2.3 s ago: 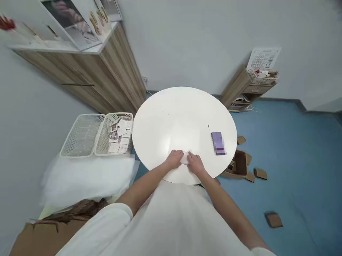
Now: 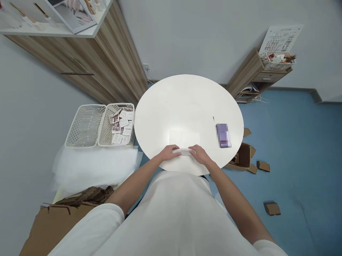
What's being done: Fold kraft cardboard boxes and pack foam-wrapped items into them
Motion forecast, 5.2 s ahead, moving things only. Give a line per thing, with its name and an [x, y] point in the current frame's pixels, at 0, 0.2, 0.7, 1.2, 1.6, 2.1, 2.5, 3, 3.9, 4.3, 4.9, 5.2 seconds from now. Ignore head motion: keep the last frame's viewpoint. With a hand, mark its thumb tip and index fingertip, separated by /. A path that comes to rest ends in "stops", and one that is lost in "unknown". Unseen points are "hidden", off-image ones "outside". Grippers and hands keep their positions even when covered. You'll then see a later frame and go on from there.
left hand: [181, 154]/[180, 151] [175, 147]/[173, 149] [171, 146]/[170, 142] [184, 159]/[189, 150] [182, 165]/[188, 154] [186, 166]/[191, 152] [181, 162]/[182, 149] unknown
right hand: [191, 151]/[189, 149] [191, 146]/[190, 143] [196, 146]/[195, 140] [194, 153]/[196, 148] [194, 156]/[201, 150] [192, 159]/[189, 154] [191, 158]/[190, 149] [186, 158]/[185, 148] [187, 152]/[187, 148] [186, 159]/[184, 149] [187, 161]/[184, 156] [188, 154]/[186, 153]

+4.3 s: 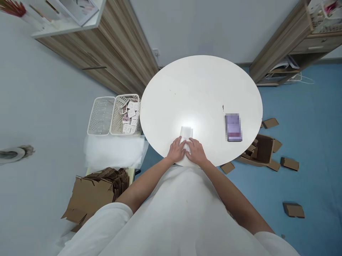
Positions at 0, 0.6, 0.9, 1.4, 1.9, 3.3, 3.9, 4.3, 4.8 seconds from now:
white foam-wrapped packet: [186, 138] [185, 141] [185, 141] [187, 136] [187, 136] [149, 116] stops
left hand: [185, 150]/[186, 141] [182, 154]/[185, 143] [182, 146]/[185, 143] [182, 143]/[178, 136] [184, 141]/[179, 136] [150, 127]/[147, 122] [149, 153]/[150, 150] [122, 180]/[123, 175] [109, 217]/[100, 212]
right hand: [188, 151]/[186, 141] [188, 152]/[186, 147] [189, 146]/[188, 144] [193, 137]/[194, 129] [188, 148]/[189, 140] [149, 131]/[153, 121] [158, 151]/[158, 149] [132, 169]/[134, 162] [106, 203]/[105, 193]

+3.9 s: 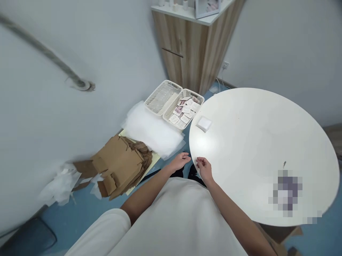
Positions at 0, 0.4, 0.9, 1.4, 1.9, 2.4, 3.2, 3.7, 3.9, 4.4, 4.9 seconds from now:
kraft cardboard mailer box: [113, 162] [113, 162] [113, 162] [114, 162] [111, 167] [124, 161] [210, 156] [234, 167] [234, 163] stops
left hand: [191, 158]/[190, 154] [159, 166]/[158, 161] [127, 187]/[120, 176] [122, 185]/[127, 185] [111, 191]/[116, 189] [126, 193]/[129, 191] [192, 172]/[181, 154] [208, 165]/[211, 160] [207, 158]/[208, 155] [212, 161]/[210, 148] [213, 173]/[219, 172]
right hand: [199, 161]/[197, 158] [171, 162]/[172, 156] [132, 174]/[134, 164] [127, 183]/[129, 173] [120, 175]/[132, 158] [140, 171]/[143, 158] [242, 186]/[244, 173] [258, 199]/[250, 193] [256, 197]/[253, 190] [250, 186]/[266, 182] [255, 162]/[251, 162]

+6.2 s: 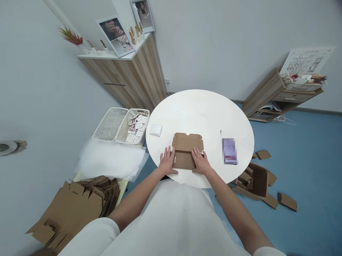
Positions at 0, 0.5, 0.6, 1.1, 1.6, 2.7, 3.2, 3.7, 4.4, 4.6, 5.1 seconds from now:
kraft cardboard mailer box: [186, 151] [184, 152] [184, 152] [185, 154] [184, 157] [186, 152] [186, 151] [186, 153] [187, 152] [187, 152] [197, 140]
left hand: [176, 175]/[174, 151] [168, 167]/[166, 157] [167, 167]/[166, 156] [171, 168]/[170, 157] [172, 165]/[172, 163] [176, 170]/[176, 150] [176, 171]/[176, 149] [176, 172]/[176, 150] [179, 171]/[173, 152] [177, 165]/[174, 158] [187, 156]/[184, 147]

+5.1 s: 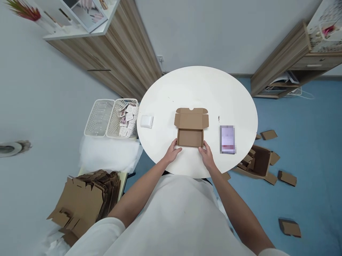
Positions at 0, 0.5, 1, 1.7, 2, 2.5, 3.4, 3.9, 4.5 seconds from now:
white foam-wrapped packet: [146, 122] [146, 122] [146, 122] [149, 124] [163, 124] [191, 137] [185, 145] stops
kraft cardboard mailer box: [191, 129] [191, 128] [191, 128] [191, 128] [191, 128] [191, 128] [186, 135] [185, 135] [183, 146]
left hand: [180, 148]/[177, 138] [175, 149]/[170, 138] [146, 130]/[140, 124] [145, 128]/[146, 123] [157, 131]/[157, 125] [191, 144]/[187, 136] [173, 143]/[172, 140] [164, 122]/[170, 125] [161, 135]/[175, 138]
right hand: [199, 148]/[204, 141] [196, 153]/[205, 145] [153, 129]/[158, 127] [151, 127]/[155, 125] [165, 130]/[169, 126] [196, 144]/[195, 139] [197, 147]/[198, 144] [210, 127]/[204, 126] [210, 142]/[198, 139]

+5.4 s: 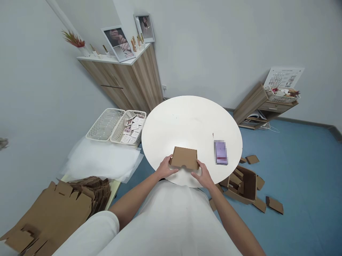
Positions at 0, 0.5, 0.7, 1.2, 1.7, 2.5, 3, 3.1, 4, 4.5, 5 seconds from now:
kraft cardboard mailer box: [184, 159] [185, 156] [185, 156] [186, 153] [186, 155] [182, 161] [181, 164] [181, 168] [207, 178] [276, 199] hidden
left hand: [178, 170]/[175, 155] [175, 155]/[174, 148] [176, 156]/[174, 148] [173, 154]/[176, 149] [175, 153]/[175, 151] [172, 166]/[171, 162] [175, 170]/[171, 159] [175, 171]/[172, 160] [200, 171]/[196, 165] [268, 195]/[260, 184] [233, 186]/[229, 180]
right hand: [193, 172]/[197, 160] [199, 157]/[198, 153] [199, 157]/[198, 153] [198, 157]/[199, 151] [197, 158]/[198, 154] [192, 172]/[193, 167] [185, 171]/[192, 165] [185, 173]/[191, 168] [217, 181]/[220, 178] [283, 214]/[287, 214] [251, 196]/[255, 191]

